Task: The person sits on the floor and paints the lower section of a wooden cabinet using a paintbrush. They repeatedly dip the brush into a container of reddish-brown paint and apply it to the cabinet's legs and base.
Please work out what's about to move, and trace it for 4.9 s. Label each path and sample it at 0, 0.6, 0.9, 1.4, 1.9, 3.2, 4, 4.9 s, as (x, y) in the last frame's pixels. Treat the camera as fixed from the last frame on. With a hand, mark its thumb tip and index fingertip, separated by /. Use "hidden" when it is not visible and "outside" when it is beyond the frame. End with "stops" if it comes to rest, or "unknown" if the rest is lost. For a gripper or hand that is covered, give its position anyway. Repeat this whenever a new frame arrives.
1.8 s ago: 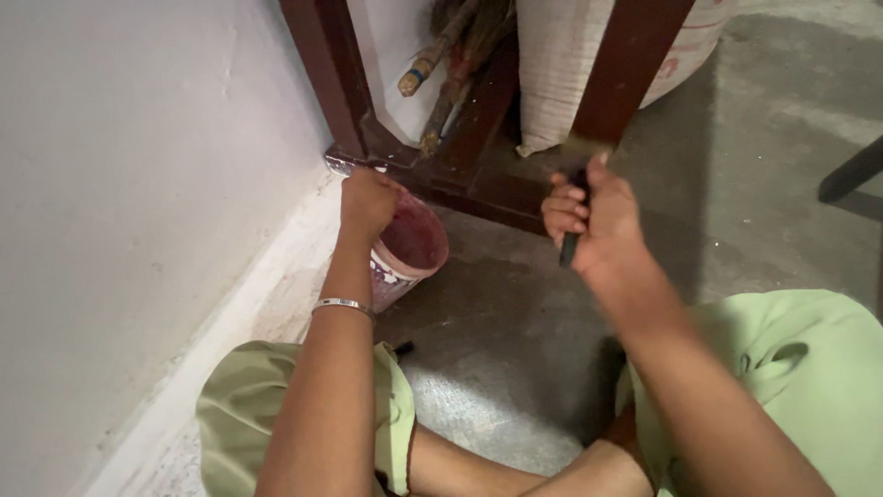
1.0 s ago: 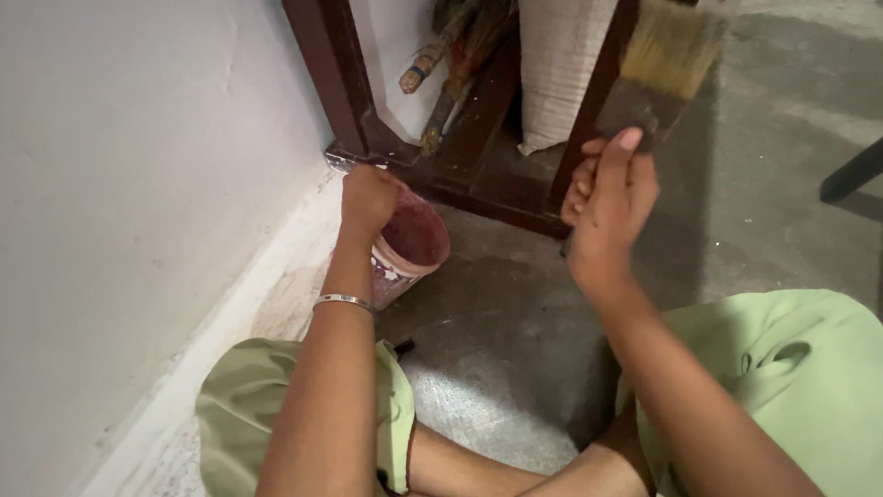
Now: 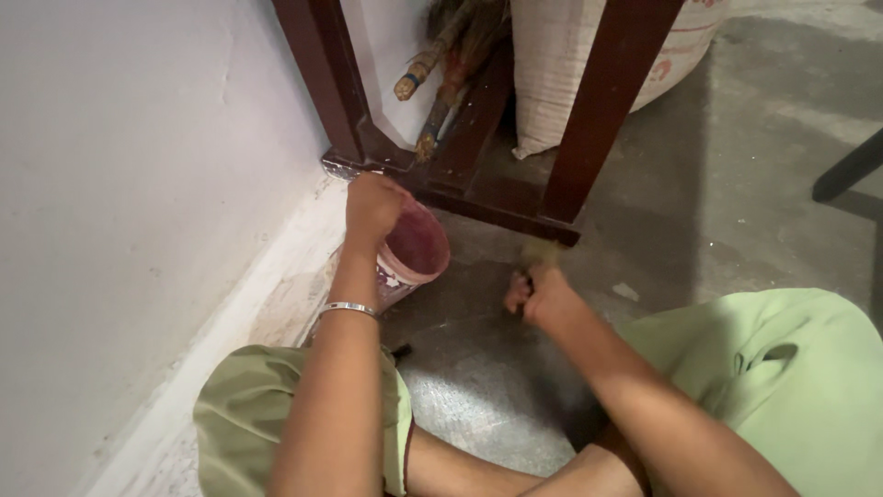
wide paintbrush with black handle: (534, 272) (526, 282) (617, 111) (546, 232) (550, 232) (473, 241) (475, 205) (590, 125)
small pink paint bucket: (406, 257) (402, 260) (404, 259) (403, 258) (394, 256) (379, 250) (369, 262) (349, 354)
left hand: (400, 194)/(406, 195) (400, 197)/(404, 199) (401, 195)/(403, 195) (399, 195)/(403, 195) (378, 192)/(386, 192) (360, 190)/(365, 188) (392, 185)/(398, 185) (362, 283)/(363, 282)
right hand: (534, 253)/(523, 268) (531, 262)/(523, 268) (617, 140)/(572, 168) (545, 234)/(539, 244) (555, 230)/(531, 249) (499, 225)/(502, 217) (490, 186)/(499, 184) (572, 154)/(568, 181)

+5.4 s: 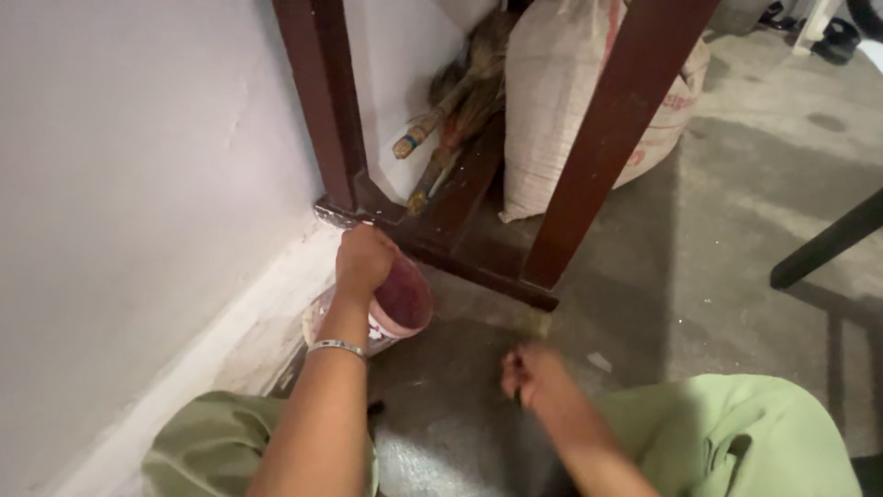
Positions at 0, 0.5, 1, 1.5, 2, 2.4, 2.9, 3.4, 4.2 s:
wide paintbrush with black handle: (527, 351) (577, 264) (631, 193) (658, 175) (648, 181) (545, 298) (567, 280) (630, 210) (533, 299)
small pink paint bucket: (382, 304) (418, 252) stops
left hand: (392, 246)/(392, 245) (441, 190)/(435, 192) (436, 192)/(439, 191) (431, 187)/(427, 187) (416, 191)/(421, 188) (429, 192)/(429, 188) (434, 191)/(430, 188) (431, 192)/(432, 190) (441, 191)/(440, 188)
right hand: (531, 338)/(520, 340) (580, 265)/(559, 293) (625, 221)/(592, 247) (643, 212)/(615, 232) (637, 217)/(609, 242) (548, 278)/(544, 289) (567, 280)/(559, 294) (616, 235)/(590, 258) (534, 284)/(535, 287)

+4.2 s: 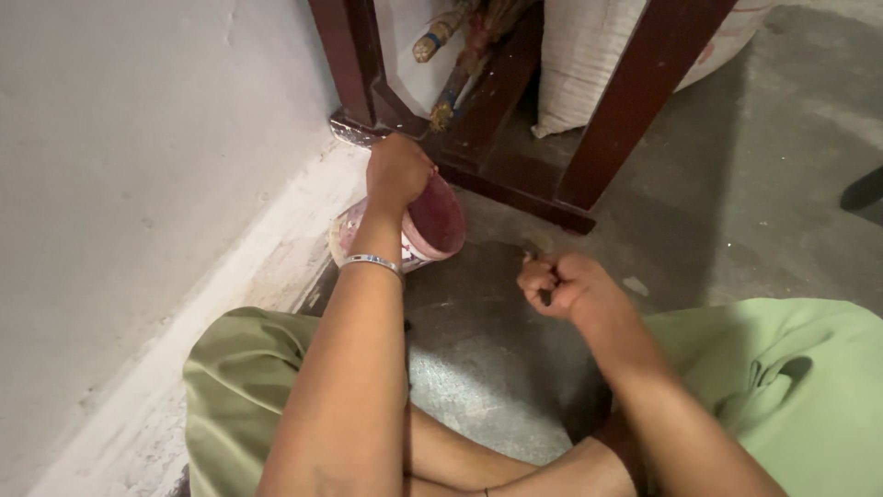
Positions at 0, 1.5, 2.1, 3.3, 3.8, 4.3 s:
wide paintbrush with black handle: (538, 262) (672, 82) (679, 111) (637, 127) (581, 199) (555, 259)
left hand: (429, 163)/(427, 160) (404, 162)/(405, 156) (406, 165)/(407, 163) (422, 165)/(419, 161) stops
right hand: (538, 247)/(538, 250) (663, 139)/(622, 166) (661, 154)/(621, 181) (650, 155)/(599, 184) (577, 203)/(566, 217) (550, 247)/(544, 250)

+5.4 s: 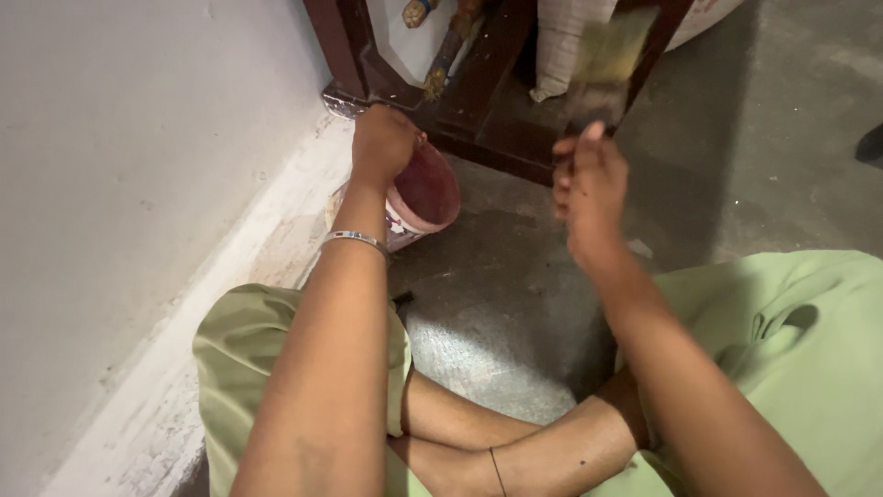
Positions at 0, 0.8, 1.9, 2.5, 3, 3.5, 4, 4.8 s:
wide paintbrush with black handle: (597, 108) (543, 203) (649, 85) (630, 87) (618, 101) (559, 174) (542, 227) (581, 155)
left hand: (416, 130)/(414, 131) (391, 130)/(392, 124) (397, 130)/(400, 128) (396, 131)/(397, 126) (394, 129)/(396, 127) (394, 132)/(396, 130) (400, 133)/(397, 126) (387, 126)/(387, 121)
right hand: (596, 127)/(563, 157) (546, 208)/(533, 216) (638, 132)/(592, 164) (625, 130)/(590, 160) (622, 124)/(586, 159) (565, 175)/(545, 204) (542, 222)/(532, 224) (593, 156)/(563, 179)

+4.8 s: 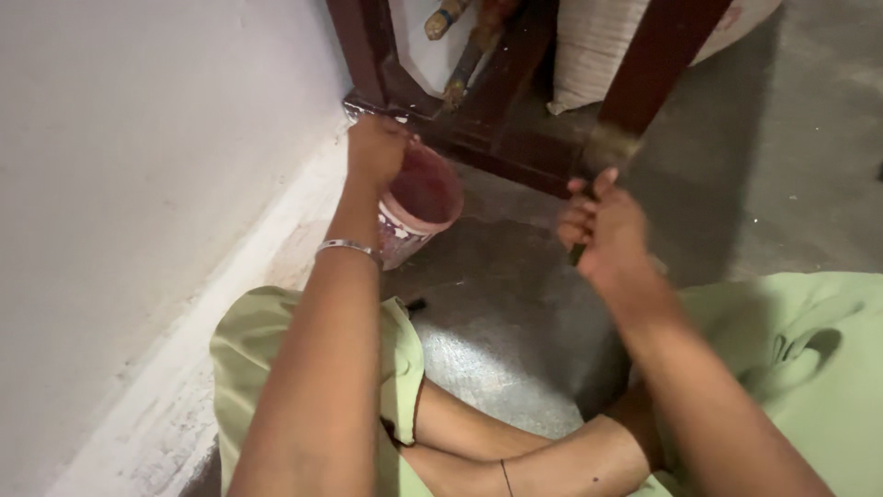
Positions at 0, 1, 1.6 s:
wide paintbrush with black handle: (599, 168) (594, 196) (614, 161)
left hand: (408, 136)/(408, 132) (442, 141)/(433, 140) (432, 140)/(429, 140)
right hand: (611, 170)/(580, 192) (597, 198)/(573, 217) (607, 178)/(578, 205)

